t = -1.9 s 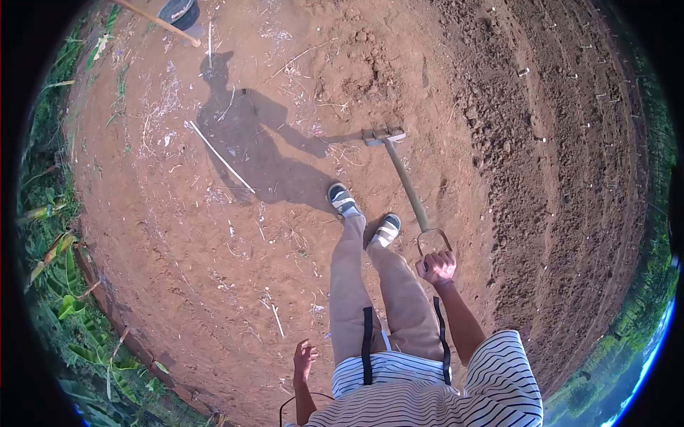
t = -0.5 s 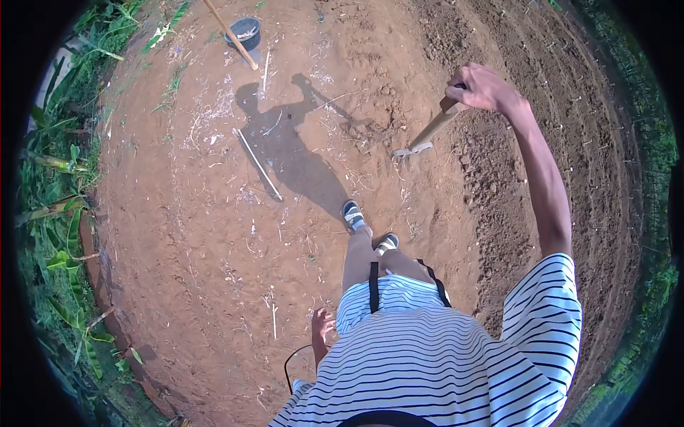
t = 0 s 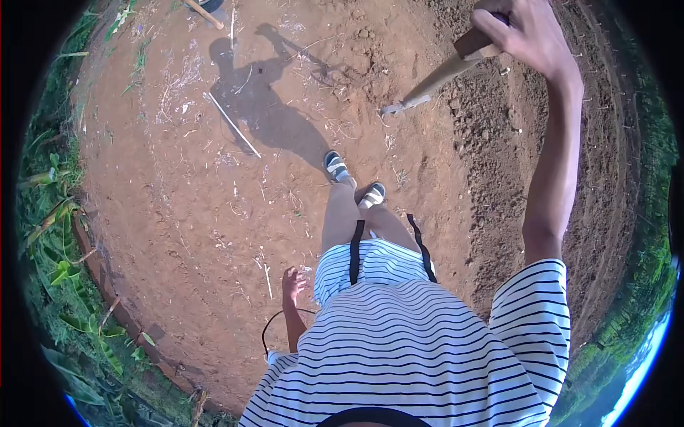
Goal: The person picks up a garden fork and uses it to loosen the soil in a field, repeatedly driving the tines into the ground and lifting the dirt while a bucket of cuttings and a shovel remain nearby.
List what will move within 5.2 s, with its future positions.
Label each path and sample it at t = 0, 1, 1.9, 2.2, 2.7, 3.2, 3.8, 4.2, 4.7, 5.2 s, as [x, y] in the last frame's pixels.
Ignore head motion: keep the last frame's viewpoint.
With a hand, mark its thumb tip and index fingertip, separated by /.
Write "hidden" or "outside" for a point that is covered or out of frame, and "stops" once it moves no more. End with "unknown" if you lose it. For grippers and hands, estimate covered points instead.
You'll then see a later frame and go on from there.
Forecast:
garden fork with D-handle: [440, 77] [409, 112] [403, 98] [397, 109] [422, 157] [411, 177] [423, 153] [477, 151] [410, 127] [413, 151]
left hand: [294, 271]/[293, 268] [280, 222]/[277, 218] [283, 208]/[280, 202] [280, 260]/[277, 253] [319, 279]/[316, 274] [344, 304]/[341, 302] [349, 303]/[348, 299] [335, 293]/[333, 290] [306, 299]/[304, 297] [292, 275]/[292, 273]
right hand: [462, 28]/[478, 43] [420, 134]/[427, 137] [412, 108]/[426, 107] [413, 103]/[423, 106] [434, 198]/[438, 201] [432, 242]/[437, 242] [449, 204]/[453, 197] [548, 107]/[551, 94] [439, 116]/[448, 116] [429, 168]/[434, 164]

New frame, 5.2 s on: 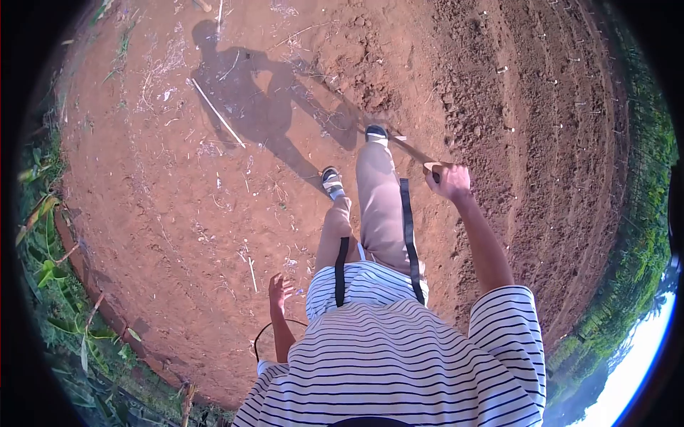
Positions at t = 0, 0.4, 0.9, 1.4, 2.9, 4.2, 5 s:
garden fork with D-handle: [415, 153] [419, 146] [416, 112] [402, 149] [446, 193] [423, 201] [405, 160]
left hand: [283, 277]/[281, 274] [289, 250]/[287, 248] [323, 215]/[319, 208] [305, 306]/[301, 301] [347, 321]/[345, 317] [329, 324]/[325, 320] [331, 265]/[323, 259]
right hand: [430, 172]/[436, 167] [435, 174]/[438, 171] [426, 131]/[429, 130] [413, 161]/[422, 157] [469, 181]/[472, 175] [440, 210]/[451, 204] [404, 177]/[414, 173]

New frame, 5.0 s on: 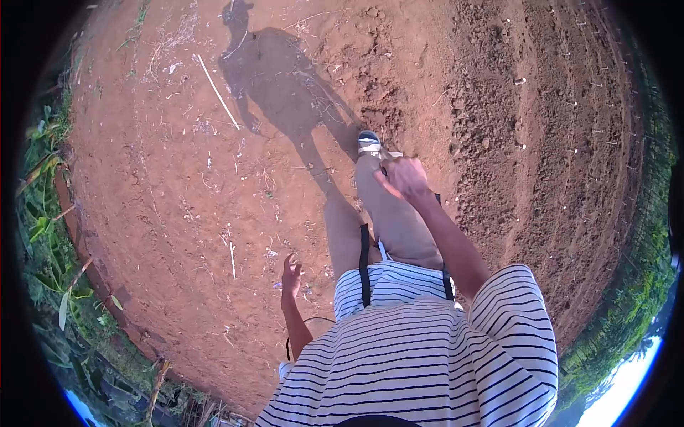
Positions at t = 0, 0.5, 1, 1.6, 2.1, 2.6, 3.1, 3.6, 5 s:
garden fork with D-handle: [387, 156] [382, 206] [388, 227] [388, 221] [410, 252] [437, 371] [407, 251] [413, 251] [399, 273]
left hand: [297, 264]/[290, 255] [290, 328]/[284, 320] [304, 338]/[302, 332] [315, 344]/[313, 339] [317, 347]/[315, 342] [319, 343]/[316, 338] [311, 346]/[307, 340] [305, 328]/[302, 321] [311, 340]/[308, 335]
right hand: [383, 176]/[396, 173] [376, 229]/[387, 219] [384, 291]/[388, 289] [383, 287]/[386, 283] [429, 260]/[438, 259] [486, 394]/[495, 382] [426, 266]/[434, 260] [425, 274]/[433, 269] [403, 313]/[407, 317]

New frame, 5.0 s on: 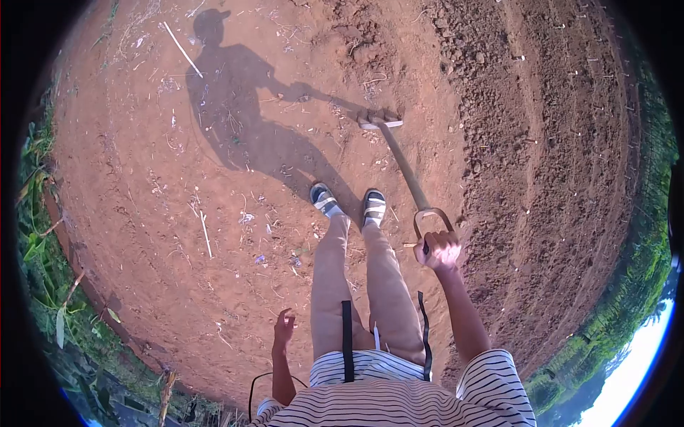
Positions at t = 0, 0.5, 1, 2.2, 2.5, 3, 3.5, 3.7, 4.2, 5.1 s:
garden fork with D-handle: [406, 171] [395, 188] [405, 187] [434, 178] [438, 189] [437, 189] [450, 165] [416, 120] [410, 212] [394, 215]
left hand: [293, 316]/[290, 309] [312, 324]/[310, 318] [316, 333]/[312, 325] [290, 351]/[279, 343] [315, 354]/[306, 346] [295, 335]/[289, 326] [295, 296]/[289, 286] [295, 263]/[286, 251] [296, 348]/[288, 339] [321, 352]/[317, 346]
right hand: [425, 239]/[432, 246] [402, 269]/[406, 270] [417, 268]/[424, 268] [465, 163]/[476, 155] [468, 186]/[477, 180] [464, 196]/[477, 186] [469, 201]/[472, 197] [431, 127]/[440, 128] [416, 254]/[423, 249] [402, 296]/[404, 291]

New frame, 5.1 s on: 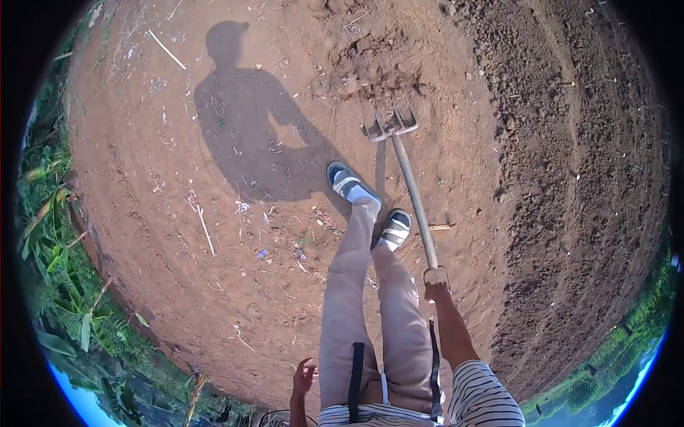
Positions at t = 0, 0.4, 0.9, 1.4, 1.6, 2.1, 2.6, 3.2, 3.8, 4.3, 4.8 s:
garden fork with D-handle: [411, 188] [425, 209] hidden [462, 217] [461, 198] [485, 193] [494, 158] [494, 194] [465, 238] [439, 220] [460, 243]
left hand: [314, 367]/[310, 359] [320, 377]/[316, 368] [300, 376]/[295, 366] [309, 393]/[302, 383] [312, 384]/[305, 373] [280, 353]/[278, 339] [296, 327]/[292, 315] [285, 347]/[281, 332] [348, 364]/[344, 356] [386, 252]/[382, 246] [358, 380]/[353, 373]
right hand: [427, 294]/[430, 288] [439, 318]/[449, 307] unknown

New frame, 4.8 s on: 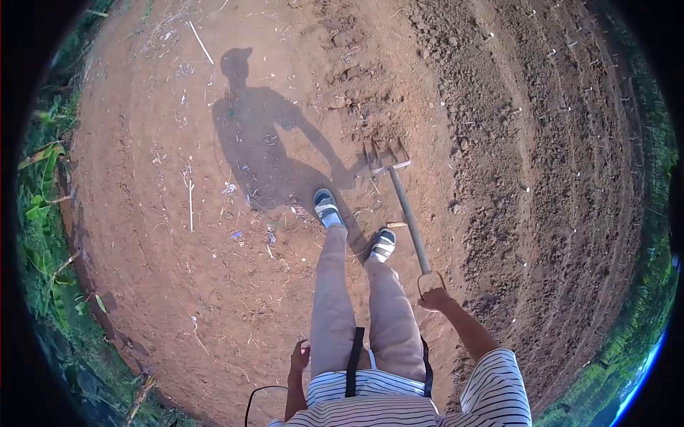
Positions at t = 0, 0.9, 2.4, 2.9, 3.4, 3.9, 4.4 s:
garden fork with D-handle: [408, 216] [503, 257] [406, 158] [370, 169] [384, 248] [393, 244] [398, 261]
left hand: [309, 347]/[305, 340] [300, 351]/[296, 344] [282, 282]/[279, 276] [270, 318]/[266, 306] [288, 371]/[286, 365] [304, 380]/[303, 374] [308, 379]/[305, 373]
right hand: [419, 301]/[427, 300] [640, 236]/[624, 208] [429, 202]/[441, 200] [381, 184]/[403, 178] [389, 318]/[395, 322] [396, 322]/[401, 319] [415, 312]/[425, 305]

